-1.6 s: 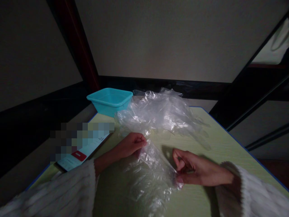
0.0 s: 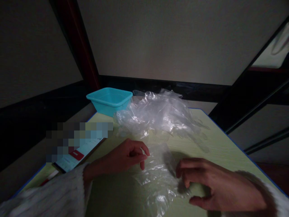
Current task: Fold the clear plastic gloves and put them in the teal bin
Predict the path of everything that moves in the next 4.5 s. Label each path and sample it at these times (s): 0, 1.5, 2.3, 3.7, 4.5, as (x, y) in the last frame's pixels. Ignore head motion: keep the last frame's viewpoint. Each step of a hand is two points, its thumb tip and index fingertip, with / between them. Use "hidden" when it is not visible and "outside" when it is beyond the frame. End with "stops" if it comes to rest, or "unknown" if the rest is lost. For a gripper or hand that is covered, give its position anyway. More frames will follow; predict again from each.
clear plastic glove: (160, 181) (159, 178) (160, 178) (158, 176) (155, 161)
left hand: (146, 157)/(147, 159) (147, 162)/(145, 167) (146, 163)/(145, 168) (142, 162)/(143, 168) (140, 157)/(143, 157)
right hand: (191, 199)/(186, 197) (193, 193)/(180, 192) (197, 188)/(184, 196) (182, 177)/(170, 174) (170, 155)/(176, 166)

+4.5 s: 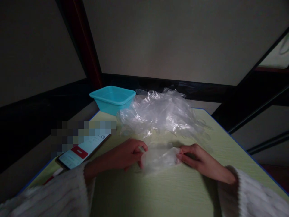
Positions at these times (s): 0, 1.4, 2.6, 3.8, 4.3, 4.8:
left hand: (144, 156)/(147, 156) (138, 170)/(145, 139) (146, 149)/(152, 148) (149, 151)/(152, 144) (156, 165)/(160, 150) (159, 196)/(168, 162)
right hand: (175, 155)/(180, 166) (173, 150)/(170, 146) (177, 151)/(172, 144) (167, 177)/(164, 146) (167, 180)/(159, 153) (167, 180)/(161, 149)

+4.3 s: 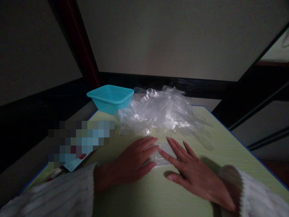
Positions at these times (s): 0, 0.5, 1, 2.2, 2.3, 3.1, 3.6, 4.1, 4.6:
clear plastic glove: (159, 157) (159, 155) (162, 155) (164, 157) (162, 157) (152, 159) (154, 159) (155, 160) (156, 161)
left hand: (155, 164)/(159, 149) (159, 195)/(168, 161) (155, 200)/(166, 164) (156, 183)/(150, 174) (154, 176)/(147, 172) (139, 142)/(143, 141) (162, 179)/(168, 158) (160, 183)/(165, 156) (162, 183)/(163, 148)
right hand: (166, 179)/(158, 152) (166, 178)/(160, 148) (171, 177)/(167, 142) (181, 156)/(175, 150) (181, 155)/(176, 151) (183, 197)/(167, 188) (176, 179)/(170, 176) (178, 181)/(169, 177) (174, 185)/(162, 173)

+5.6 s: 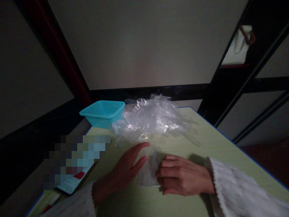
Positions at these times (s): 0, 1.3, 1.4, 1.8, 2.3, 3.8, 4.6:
clear plastic glove: (149, 167) (148, 163) (149, 163) (149, 164) (149, 163) (152, 160) (153, 156)
right hand: (160, 200)/(161, 187) (160, 182)/(160, 187) (161, 183)/(160, 187) (159, 185)/(157, 187) (159, 179)/(157, 185) (161, 172)/(156, 175) (155, 152)/(159, 153)

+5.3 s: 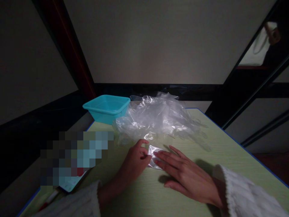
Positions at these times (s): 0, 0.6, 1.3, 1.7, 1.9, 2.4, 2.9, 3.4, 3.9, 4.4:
left hand: (149, 157)/(150, 145) (152, 168)/(157, 149) (155, 185)/(157, 153) (154, 186)/(156, 153) (154, 186)/(156, 153) (149, 167)/(153, 147) (151, 170)/(157, 154) (155, 185)/(159, 161) (156, 191)/(161, 164) (156, 190)/(160, 163)
right hand: (162, 188)/(152, 163) (165, 199)/(153, 161) (168, 206)/(153, 162) (171, 207)/(153, 165) (170, 207)/(153, 165) (167, 191)/(156, 160) (163, 176)/(157, 160) (160, 165)/(156, 146) (159, 166)/(155, 146) (164, 173)/(163, 173)

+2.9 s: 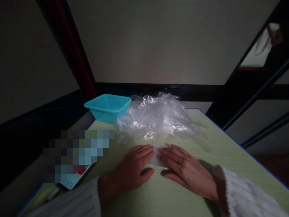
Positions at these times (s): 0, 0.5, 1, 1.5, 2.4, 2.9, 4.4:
left hand: (150, 169)/(157, 153) (155, 184)/(159, 161) (156, 190)/(161, 163) (156, 189)/(160, 163) (156, 169)/(160, 157) (154, 159)/(159, 157) (148, 156)/(148, 156)
right hand: (163, 175)/(157, 160) (160, 164)/(156, 146) (159, 165)/(155, 145) (164, 172)/(163, 172) (167, 165)/(158, 162) (162, 165)/(157, 160) (174, 153)/(163, 133)

